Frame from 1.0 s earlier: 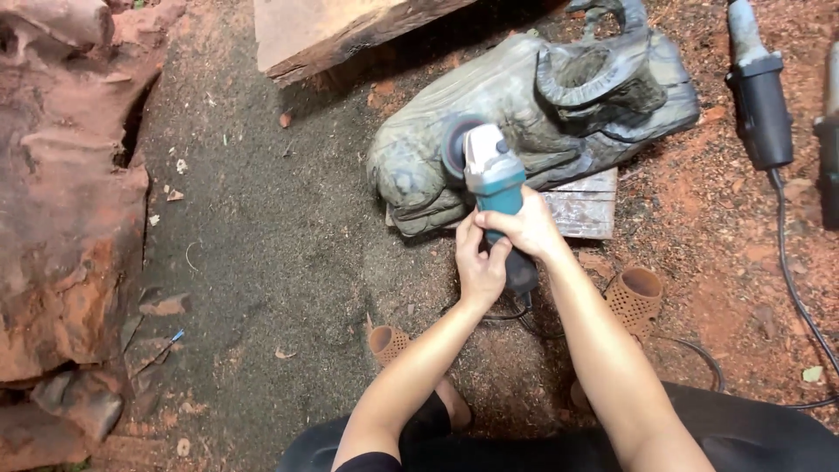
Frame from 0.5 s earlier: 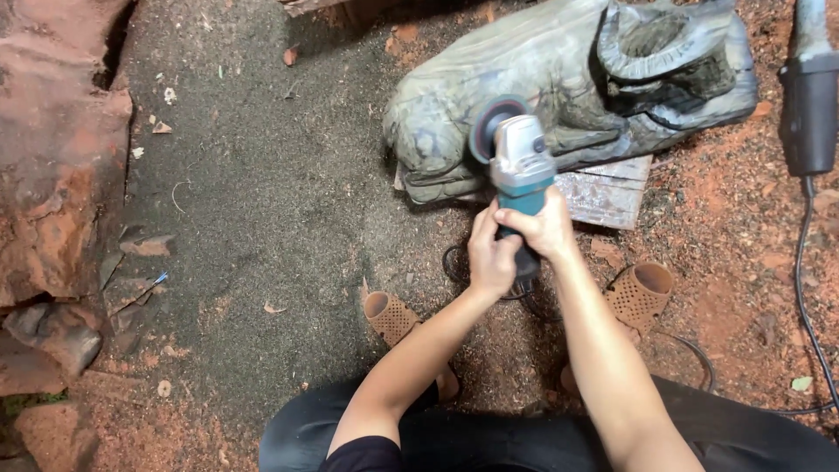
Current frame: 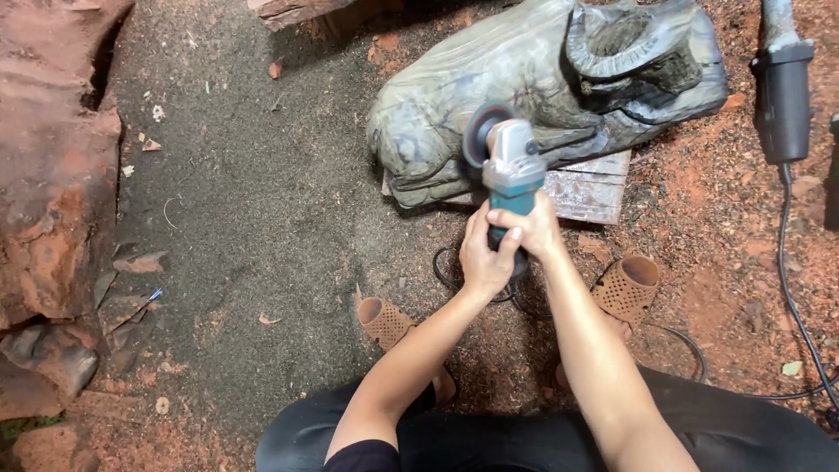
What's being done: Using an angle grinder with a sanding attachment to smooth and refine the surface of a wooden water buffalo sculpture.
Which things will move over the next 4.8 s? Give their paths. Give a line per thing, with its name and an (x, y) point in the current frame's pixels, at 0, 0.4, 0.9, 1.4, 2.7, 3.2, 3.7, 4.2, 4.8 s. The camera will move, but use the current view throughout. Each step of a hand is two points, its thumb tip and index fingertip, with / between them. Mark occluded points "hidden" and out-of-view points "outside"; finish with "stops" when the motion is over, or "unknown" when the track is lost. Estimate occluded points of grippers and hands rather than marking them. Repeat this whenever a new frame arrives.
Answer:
teal angle grinder with sanding disc: (513, 194) (519, 192) (483, 210) (507, 209) (472, 220) (515, 210) (511, 214) (494, 216) (501, 214)
left hand: (523, 230)/(495, 195) (531, 227)/(501, 192) (498, 230)/(471, 209) (522, 241)/(483, 208) (481, 231)/(465, 216) (513, 228)/(504, 213) (521, 235)/(515, 211) (515, 227)/(501, 218) (497, 233)/(488, 215)
right hand: (483, 213)/(498, 194) (487, 210)/(499, 193) (467, 224)/(481, 202) (476, 220)/(486, 205) (449, 236)/(467, 212) (486, 228)/(513, 208) (494, 225)/(524, 210) (478, 234)/(496, 212) (481, 229)/(501, 210)

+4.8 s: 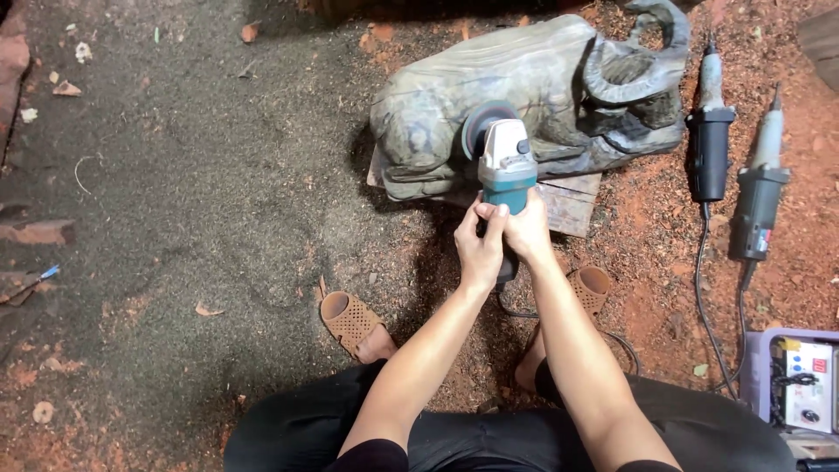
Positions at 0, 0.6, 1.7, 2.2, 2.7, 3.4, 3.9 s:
teal angle grinder with sanding disc: (506, 193) (567, 187) (643, 131) (632, 121) (644, 103) (666, 96) (754, 164)
left hand: (508, 208)/(492, 193) (568, 201)/(554, 218) (632, 143)/(638, 145) (621, 127)/(629, 129) (624, 122)/(635, 109) (633, 145)/(655, 95) (586, 18)/(593, 15)
right hand: (484, 206)/(500, 191) (555, 204)/(568, 188) (630, 169)/(654, 139) (624, 154)/(645, 126) (640, 128)/(647, 117) (655, 115)/(660, 112) (748, 190)/(738, 148)

